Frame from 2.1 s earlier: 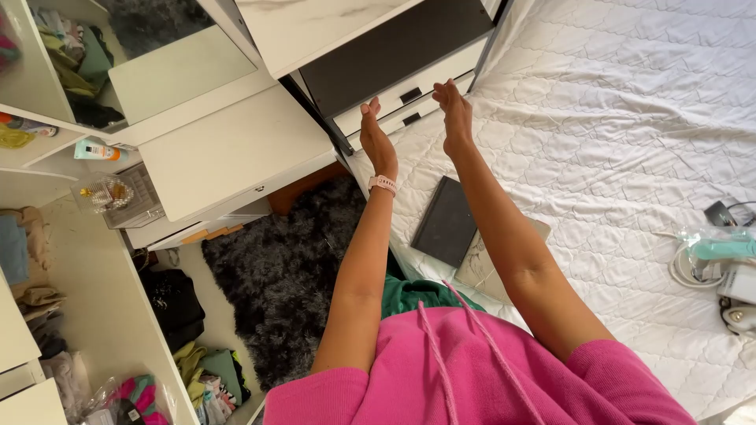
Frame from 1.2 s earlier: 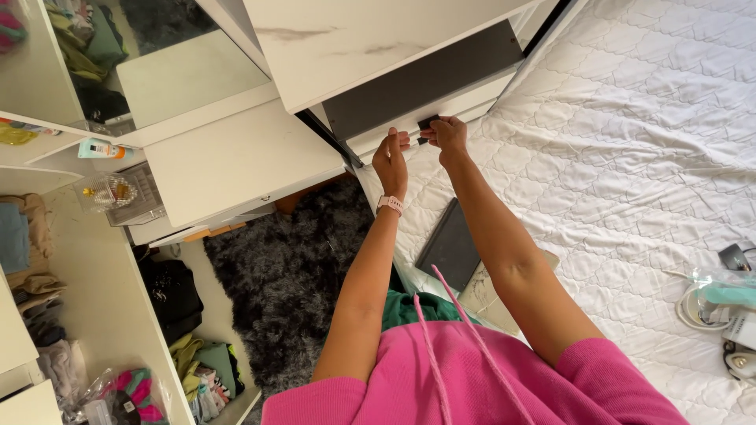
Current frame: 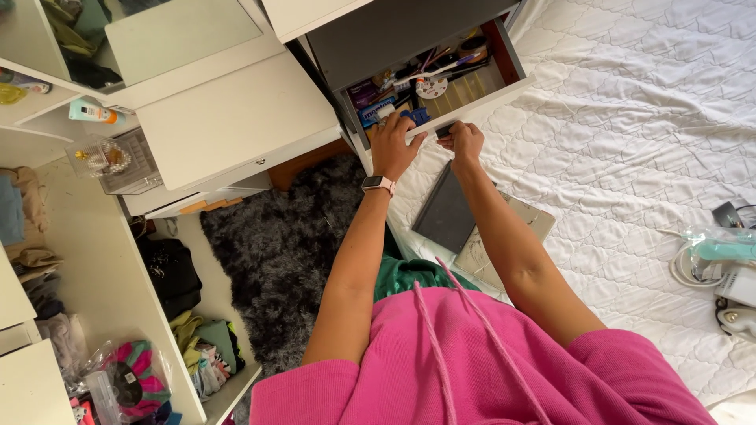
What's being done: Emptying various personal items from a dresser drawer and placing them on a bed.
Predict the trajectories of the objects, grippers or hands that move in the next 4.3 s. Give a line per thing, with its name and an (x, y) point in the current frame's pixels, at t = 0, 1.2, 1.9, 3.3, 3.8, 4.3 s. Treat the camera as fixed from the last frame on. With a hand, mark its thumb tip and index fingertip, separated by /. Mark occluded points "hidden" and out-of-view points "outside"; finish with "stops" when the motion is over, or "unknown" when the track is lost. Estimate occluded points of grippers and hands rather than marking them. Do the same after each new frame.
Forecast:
clear plastic organizer with peach box: (463, 91) (458, 89) (461, 78) (496, 64) (539, 89) (586, 157)
left hand: (426, 135)/(412, 131) (437, 104)/(423, 112) (442, 94)/(440, 75) (459, 89)/(464, 69) (515, 94)/(504, 90) (575, 161)/(579, 135)
right hand: (453, 130)/(455, 129) (470, 69)/(495, 60) (468, 69)/(495, 49) (537, 29)/(557, 29) (593, 71)/(595, 79) (633, 159)/(633, 160)

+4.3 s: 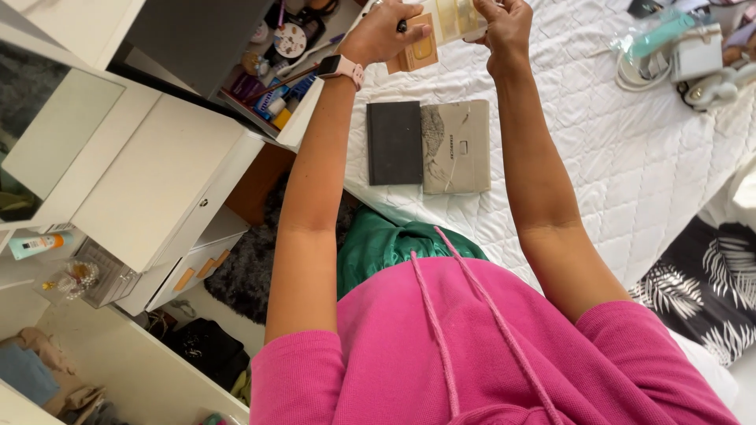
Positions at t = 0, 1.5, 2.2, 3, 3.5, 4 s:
clear plastic organizer with peach box: (444, 24) (455, 141) (443, 156) stops
left hand: (429, 30)/(423, 7) (431, 144)/(428, 110) (391, 71)/(389, 62) outside outside outside
right hand: outside (484, 121)/(490, 121) (412, 42)/(421, 30) outside outside outside

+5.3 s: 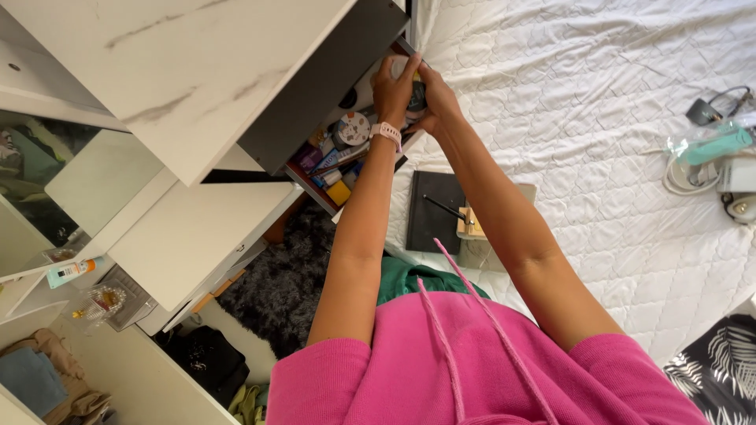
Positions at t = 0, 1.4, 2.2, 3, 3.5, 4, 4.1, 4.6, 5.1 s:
bunch of round cosmetic jars, black band and purple brush: (416, 94) (528, 188) (496, 192) (498, 194) (473, 207) stops
left hand: (421, 45)/(410, 49) (563, 168)/(545, 170) (497, 171)/(492, 163) (460, 198)/(446, 179) (452, 193)/(443, 179) (430, 183)/(419, 161) (412, 184)/(401, 161) (343, 176)/(330, 161) (354, 159)/(326, 146)
right hand: (422, 61)/(413, 70) (545, 175)/(542, 173) (521, 183)/(522, 177) (501, 193)/(512, 179) (494, 191)/(503, 172) (441, 180)/(445, 159) (429, 179)/(432, 157) (385, 159)/(385, 139) (354, 132)/(358, 120)

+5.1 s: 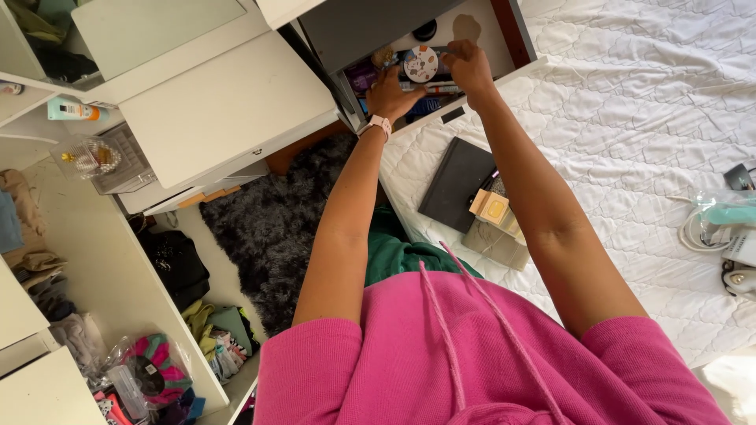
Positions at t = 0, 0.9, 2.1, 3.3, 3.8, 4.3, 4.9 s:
bunch of patterned compact, palette, toothbrush and toothpaste: (424, 76) (423, 74) (424, 83) (431, 73) (453, 48) (539, 53) (602, 134)
left hand: (426, 89)/(399, 67) (427, 101)/(405, 66) (432, 104)/(417, 96) (433, 87)/(415, 81) (452, 69)/(444, 50) (538, 66)/(532, 55) (593, 149)/(593, 134)
right hand: (443, 55)/(448, 47) (429, 74)/(448, 42) (439, 103)/(451, 62) (443, 93)/(449, 46) (465, 65)/(477, 5) (552, 71)/(573, 49) (603, 156)/(632, 122)

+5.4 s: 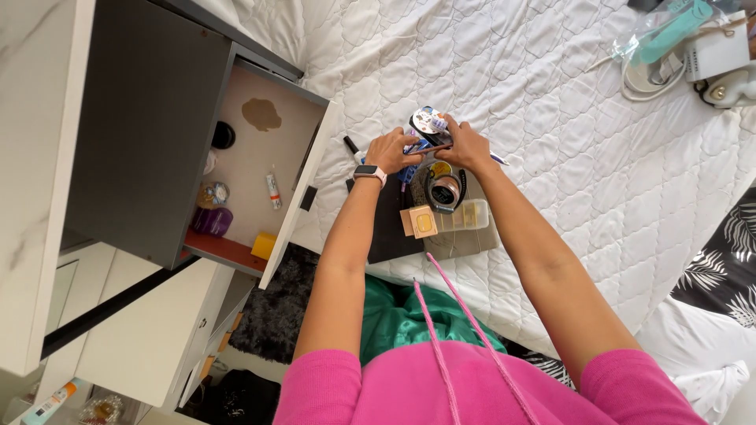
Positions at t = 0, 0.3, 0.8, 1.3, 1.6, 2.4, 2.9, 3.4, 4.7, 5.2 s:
bunch of patterned compact, palette, toothbrush and toothpaste: (426, 136) (418, 120) (417, 124) (413, 138) stops
bunch of small jars and bottles: (213, 171) (213, 171) (213, 171) (213, 171) (213, 171) (213, 171) (213, 171) (213, 171) (239, 198) (235, 195)
left hand: (424, 157)/(418, 144) (411, 148)/(409, 136) (399, 145)/(397, 125) (395, 186)/(389, 156) (379, 205)/(358, 177) (244, 297)/(209, 288) (238, 255)/(189, 265) (228, 220)/(189, 225) (250, 225)/(200, 203) (249, 218)/(205, 205)
right hand: (432, 153)/(445, 115) (429, 150)/(437, 109) (437, 151)/(441, 116) (426, 158)/(419, 126) (405, 174)/(392, 142) (272, 258)/(243, 248) (230, 244)/(211, 219) (218, 205)/(201, 161) (247, 202)/(218, 193) (245, 197)/(218, 188)

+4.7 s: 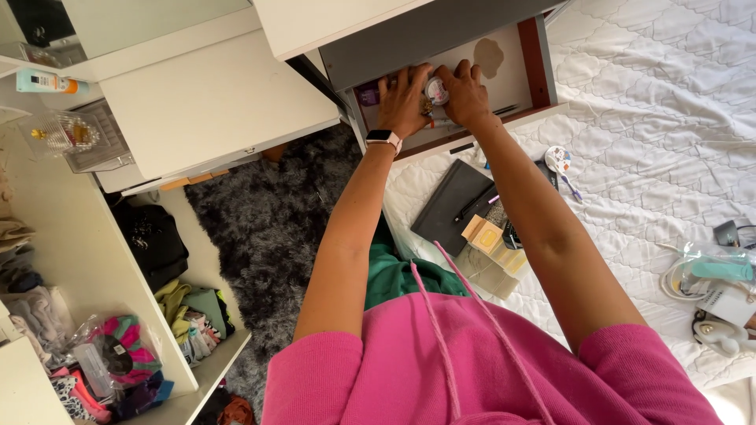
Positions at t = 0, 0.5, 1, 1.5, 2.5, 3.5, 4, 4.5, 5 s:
bunch of small jars and bottles: (433, 93) (457, 88) (572, 112) (550, 194) (522, 192) (510, 187) (510, 187) (510, 187) hidden
left hand: (425, 119)/(430, 68) (459, 116)/(457, 75) (590, 145)/(615, 102) (566, 218)/(585, 194) (550, 220)/(563, 174) (583, 195)/(591, 168) (541, 190)/(547, 159) (448, 148)/(443, 123) (410, 105)/(412, 91)
right hand: (447, 102)/(440, 74) (476, 99)/(471, 73) (608, 139)/(616, 118) (571, 216)/(587, 198) (556, 215)/(565, 185) (636, 207)/(642, 196) (607, 208)/(617, 194) (515, 158)/(504, 156) (464, 105)/(459, 94)

